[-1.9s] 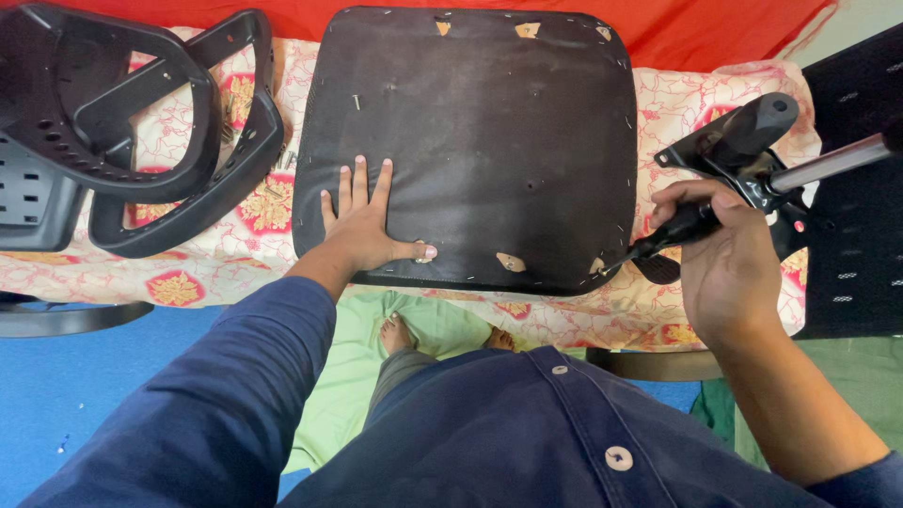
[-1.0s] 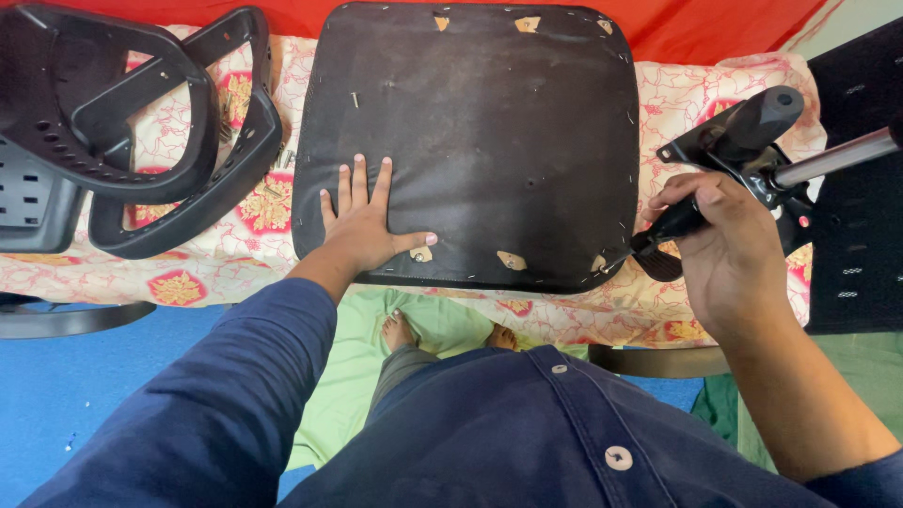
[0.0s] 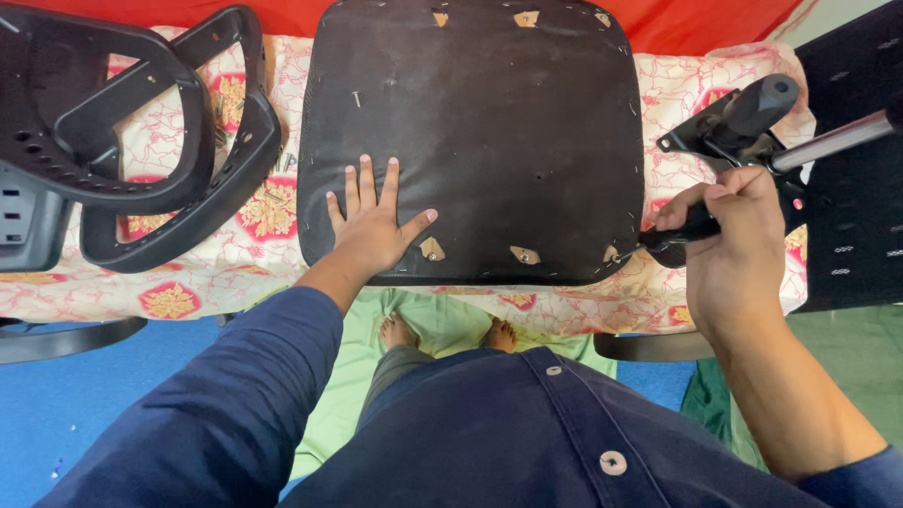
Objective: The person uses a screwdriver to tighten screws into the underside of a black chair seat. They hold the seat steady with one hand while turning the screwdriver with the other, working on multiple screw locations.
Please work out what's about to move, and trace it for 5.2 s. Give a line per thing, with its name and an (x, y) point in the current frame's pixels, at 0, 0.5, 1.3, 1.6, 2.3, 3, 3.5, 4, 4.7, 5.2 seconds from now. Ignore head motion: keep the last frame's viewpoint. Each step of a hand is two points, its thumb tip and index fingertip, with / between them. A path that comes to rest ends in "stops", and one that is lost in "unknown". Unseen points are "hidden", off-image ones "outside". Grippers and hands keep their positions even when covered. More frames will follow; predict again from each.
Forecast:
black-handled screwdriver: (680, 233) (682, 241) (684, 231) (678, 223) (679, 234) (696, 234) (689, 250) (682, 247) (691, 245) (679, 241)
black chair seat: (473, 141) (475, 153) (478, 158) (476, 157) (484, 160) (479, 159) (476, 153) stops
silver screw: (614, 258) (611, 262) (619, 257) (618, 256) (635, 265) (646, 274) (650, 272) (644, 276) (632, 278) (628, 278)
left hand: (434, 215)/(391, 159) (418, 202)/(396, 180) (389, 180)/(395, 202) (388, 181)/(395, 202) (390, 180)/(397, 203) (374, 188)/(381, 200) (375, 190)/(323, 164) (398, 217)/(327, 161) stops
right hand: (717, 186)/(718, 183) (729, 198)/(747, 203) (733, 181)/(726, 184) (740, 190)/(712, 187) (720, 200)/(676, 202) (737, 199)/(685, 196) (707, 203)/(700, 219) (693, 221)/(696, 219) (720, 204)/(713, 212) (720, 200)/(687, 212)

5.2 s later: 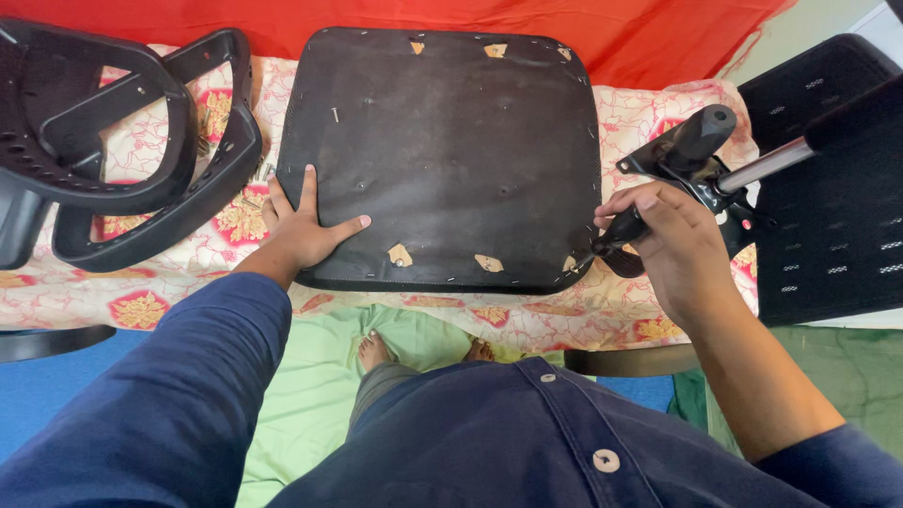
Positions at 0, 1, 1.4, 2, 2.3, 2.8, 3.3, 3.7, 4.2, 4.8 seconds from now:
right hand: (648, 194)/(622, 206) (656, 186)/(664, 193) (665, 185)/(624, 195) (662, 183)/(622, 188) (635, 194)/(624, 206) (664, 183)/(617, 189) (641, 185)/(642, 192) (651, 179)/(624, 198) (661, 174)/(631, 191) (616, 192)/(631, 201)

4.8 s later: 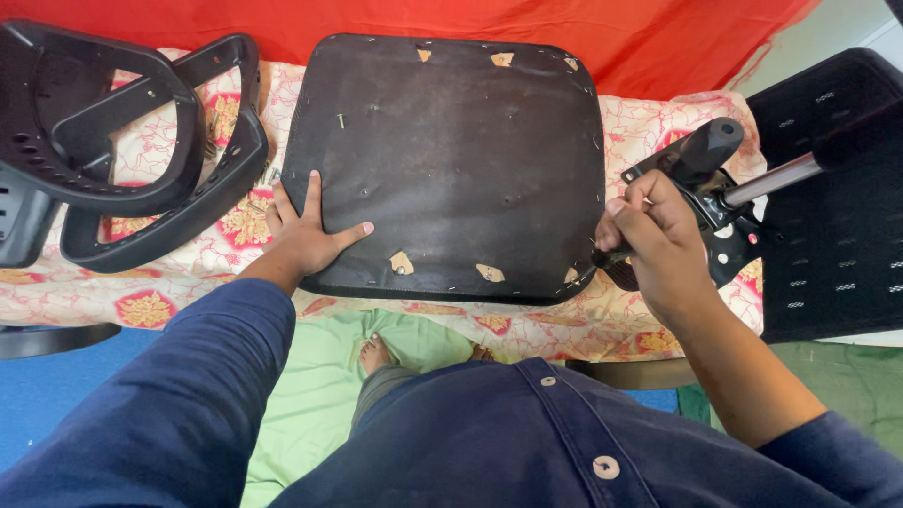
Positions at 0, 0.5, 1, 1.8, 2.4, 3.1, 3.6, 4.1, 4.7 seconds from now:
black-handled screwdriver: (610, 254) (613, 243) (613, 252) (648, 251) (603, 258) (585, 248) (624, 236) stops
silver screw: (574, 279) (574, 277) (573, 273) (571, 272) (570, 273) (561, 273) (566, 268) (568, 263) (554, 250)
right hand: (616, 201)/(631, 211) (639, 209)/(621, 212) (620, 210)/(639, 217) (708, 209)/(680, 203) (599, 234)/(606, 262) (583, 215)/(575, 226) (651, 188)/(630, 218) (661, 169)/(634, 197) (619, 241)/(647, 229)

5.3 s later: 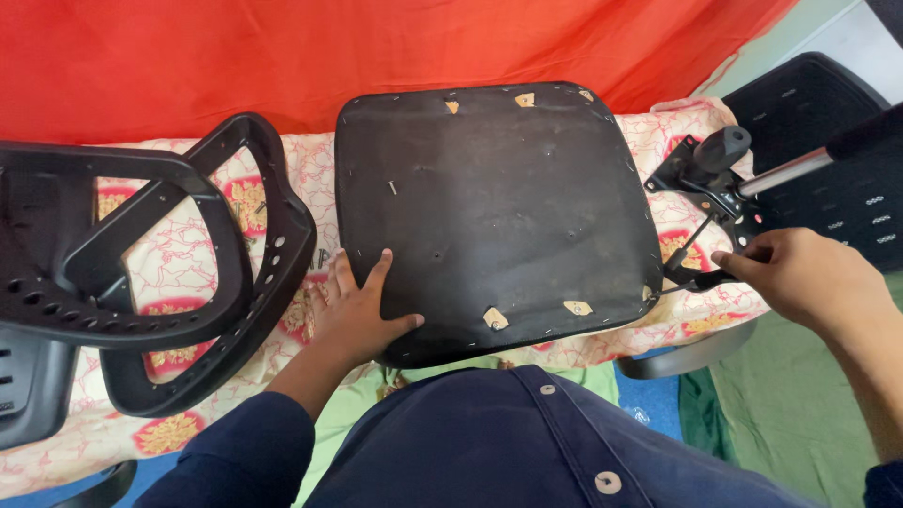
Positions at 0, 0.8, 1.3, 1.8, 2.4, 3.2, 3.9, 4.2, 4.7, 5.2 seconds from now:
black-handled screwdriver: (705, 281) (711, 285) (697, 279) (683, 273) (662, 261) (452, 229) (440, 226) (426, 230) (427, 222) (438, 204)
silver screw: (392, 188) (410, 207) (432, 250) (430, 260) (421, 258) (418, 257) (419, 258) (422, 257) (426, 260) hidden
left hand: (422, 324)/(384, 250) (409, 211)/(403, 202) (429, 248)/(428, 242) (426, 256)/(427, 250) (426, 261)/(425, 249) (426, 261)/(425, 251) (427, 262)/(428, 251) (426, 263)/(428, 250) (425, 262)/(431, 250) (413, 152)/(461, 166)
right hand: (723, 264)/(751, 270) (711, 280)/(743, 297) (691, 270)/(720, 276) (671, 260)/(703, 262) (638, 260)/(673, 258) (445, 224)/(474, 222) (428, 239)/(453, 219) (424, 196)/(424, 204) (411, 189)/(443, 205) (434, 166)/(455, 183)

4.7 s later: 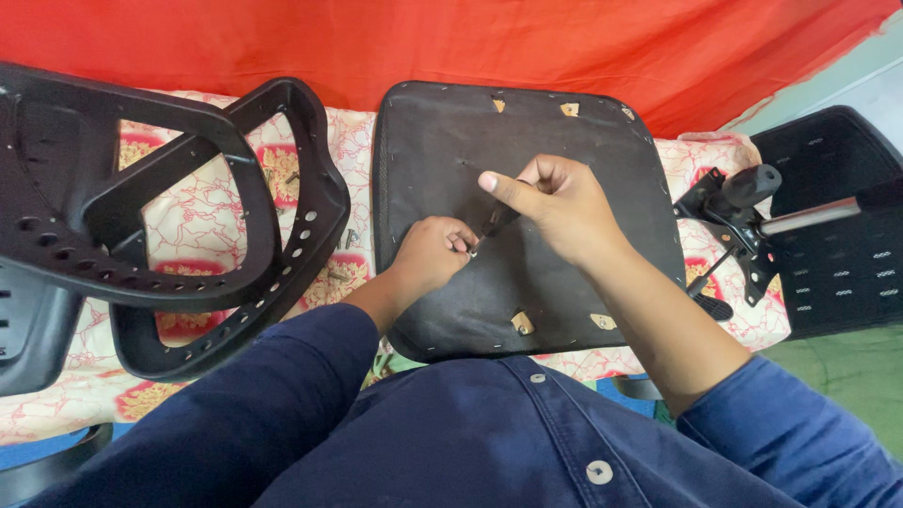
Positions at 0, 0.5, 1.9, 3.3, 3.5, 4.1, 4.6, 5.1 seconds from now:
black-handled screwdriver: (501, 214) (511, 199) (488, 208) stops
left hand: (465, 255)/(472, 244) (497, 144)/(534, 166) (525, 147)/(497, 181) (523, 141)/(509, 179) (516, 131)/(518, 183) (516, 139)/(527, 180) (512, 135)/(510, 179) (523, 148)/(509, 180)
right hand: (492, 180)/(519, 200) (518, 161)/(534, 181) (607, 252)/(642, 235) stops

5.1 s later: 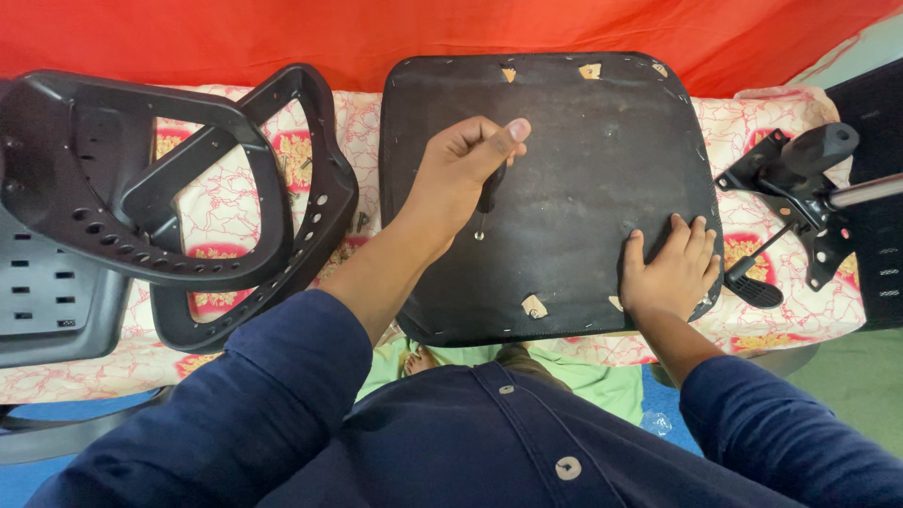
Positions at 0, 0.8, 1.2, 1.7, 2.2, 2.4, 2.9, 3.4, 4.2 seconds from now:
left hand: (519, 124)/(510, 160) (492, 103)/(509, 160) (523, 125)/(520, 165) (515, 116)/(500, 154) (521, 118)/(498, 153) (524, 124)/(518, 161) (517, 118)/(507, 154) (523, 122)/(502, 157) (523, 125)/(514, 170)

